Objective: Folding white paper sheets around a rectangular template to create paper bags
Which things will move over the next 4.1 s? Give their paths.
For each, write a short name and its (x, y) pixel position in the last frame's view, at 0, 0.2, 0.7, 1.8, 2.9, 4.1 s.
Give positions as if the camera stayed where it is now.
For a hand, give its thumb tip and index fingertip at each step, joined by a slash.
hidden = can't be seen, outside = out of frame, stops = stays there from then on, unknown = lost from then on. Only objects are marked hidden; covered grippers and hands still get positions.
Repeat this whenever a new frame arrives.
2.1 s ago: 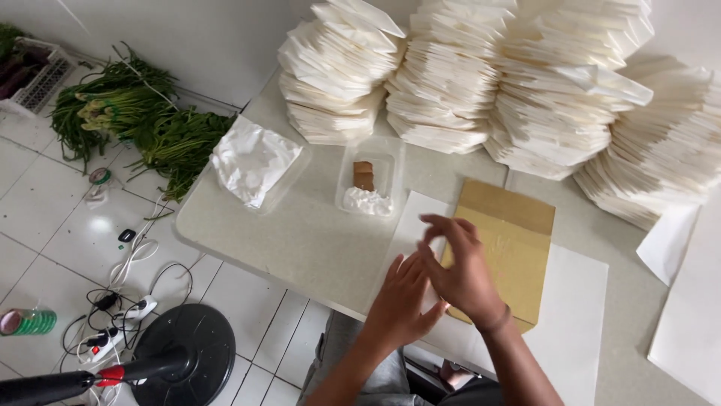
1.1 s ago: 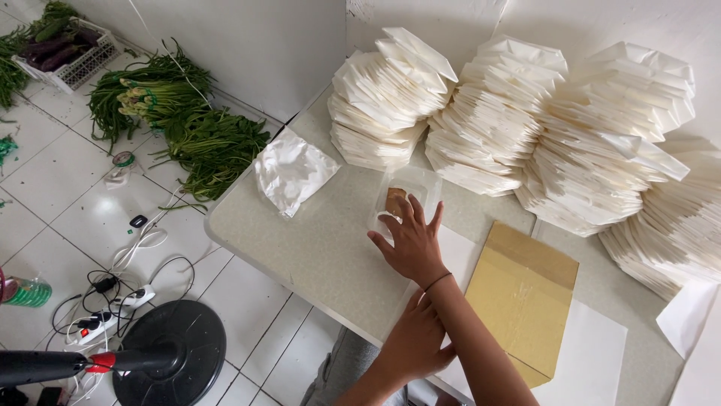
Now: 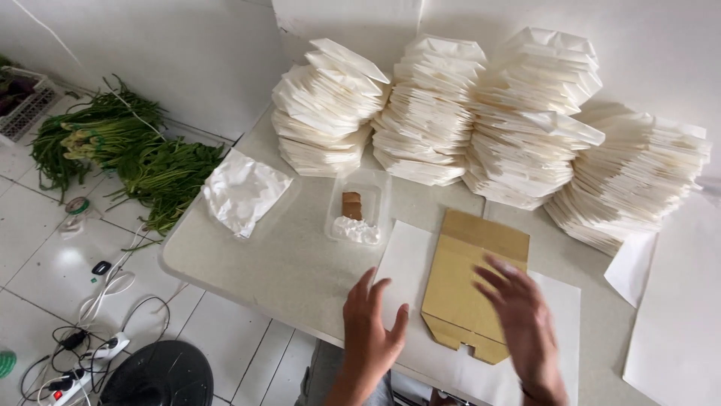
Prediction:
white paper sheet: (475, 316) (475, 316) (500, 321) (486, 315) (488, 320) (485, 321)
left hand: (403, 306)/(390, 282) (406, 309)/(386, 277) (403, 295)/(380, 268) (456, 288)/(461, 258) (471, 363)/(474, 297) (457, 278)/(461, 247)
right hand: (536, 309)/(510, 271) (598, 358)/(618, 331) (614, 389)/(635, 377) (583, 293)/(559, 266) (502, 293)/(527, 262) (484, 293)/(505, 261)

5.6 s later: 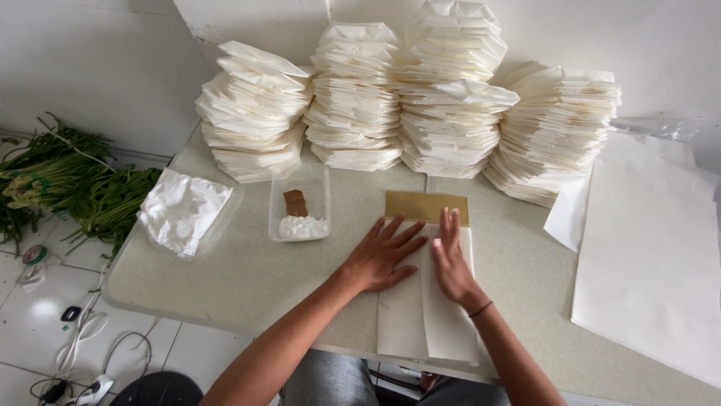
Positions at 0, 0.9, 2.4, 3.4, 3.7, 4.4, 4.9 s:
left hand: (416, 267)/(430, 238) (416, 267)/(428, 236) (406, 250)/(429, 240) (417, 264)/(426, 237) (416, 263)/(418, 228) stops
right hand: (430, 240)/(453, 208) outside/(448, 334) outside/(371, 346) (438, 363)/(461, 316) (470, 348)/(510, 324) (439, 282)/(446, 247) (431, 250)/(428, 229)

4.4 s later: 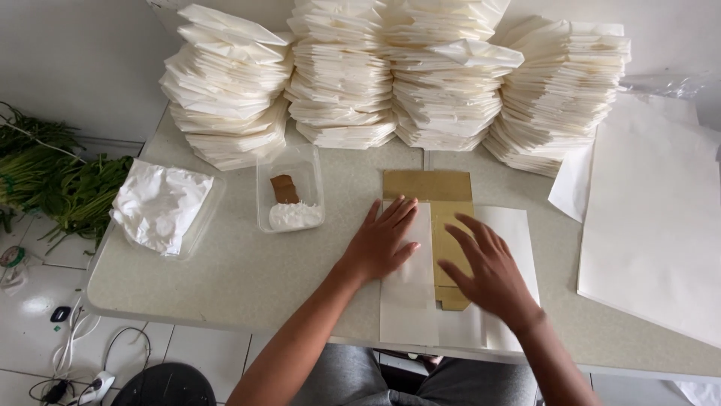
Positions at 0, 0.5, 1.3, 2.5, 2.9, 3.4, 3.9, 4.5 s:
left hand: (417, 244)/(416, 209) (416, 245)/(416, 211) (416, 243)/(411, 207) (414, 241)/(410, 208) (404, 231)/(411, 208) stops
right hand: (441, 265)/(447, 228) (430, 231)/(425, 209) (441, 225)/(425, 217) (446, 236)/(424, 239) (439, 250)/(423, 251) (444, 248)/(425, 252) (443, 253)/(424, 259) (445, 243)/(428, 245)

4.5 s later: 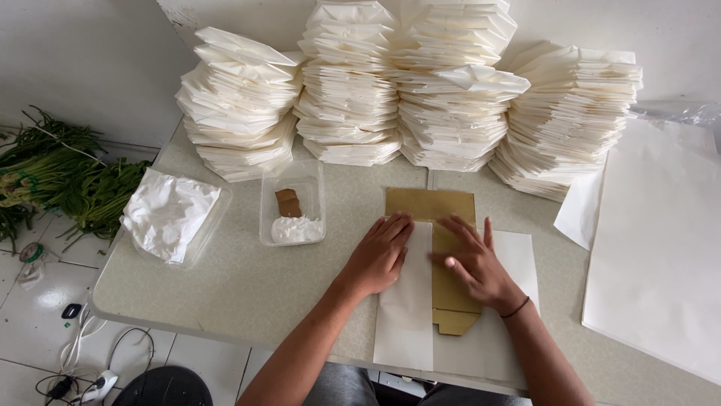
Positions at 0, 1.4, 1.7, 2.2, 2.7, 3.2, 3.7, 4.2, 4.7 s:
right hand: (445, 266)/(428, 266) (439, 266)/(425, 269) (441, 279)/(428, 279) (421, 254)/(413, 230) (265, 248)/(281, 224) (275, 245)/(281, 236) (305, 211)/(284, 207) (455, 294)/(425, 275) (438, 323)/(424, 311)

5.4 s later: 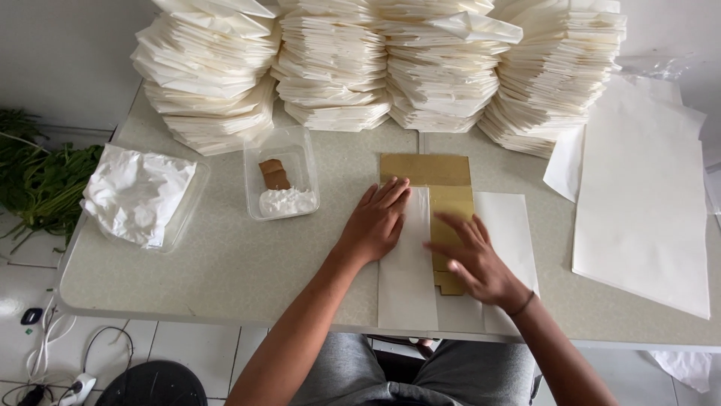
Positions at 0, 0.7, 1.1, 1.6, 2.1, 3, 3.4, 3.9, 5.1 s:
right hand: (447, 269)/(423, 253) (443, 286)/(425, 273) (444, 282)/(425, 265) (445, 292)/(428, 273) (438, 304)/(420, 277) (439, 335)/(423, 297) (416, 353)/(417, 313) (294, 239)/(300, 210) (327, 185)/(319, 185)

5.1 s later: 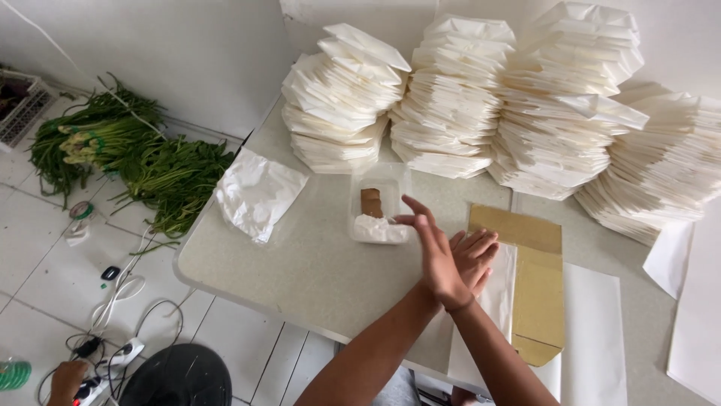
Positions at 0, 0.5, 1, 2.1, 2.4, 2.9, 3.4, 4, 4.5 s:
right hand: (428, 223)/(417, 221) (538, 398)/(514, 357) outside/(500, 385) outside/(506, 371) outside/(512, 383) outside/(523, 398) (649, 391)/(656, 374) (641, 362)/(666, 359) (642, 357)/(611, 334)

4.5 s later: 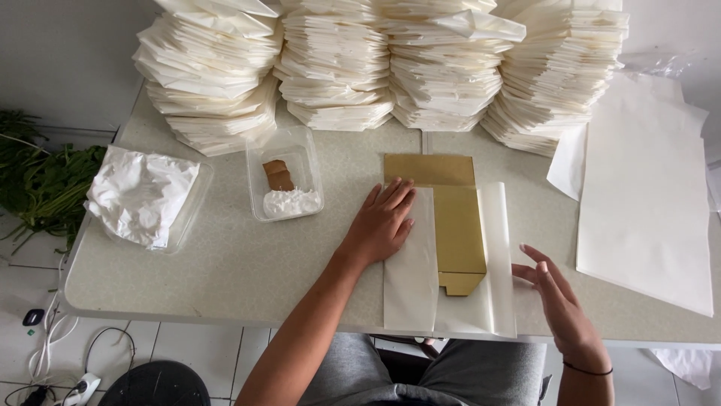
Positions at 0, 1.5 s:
right hand: (542, 262)/(520, 246) (415, 219)/(439, 181)

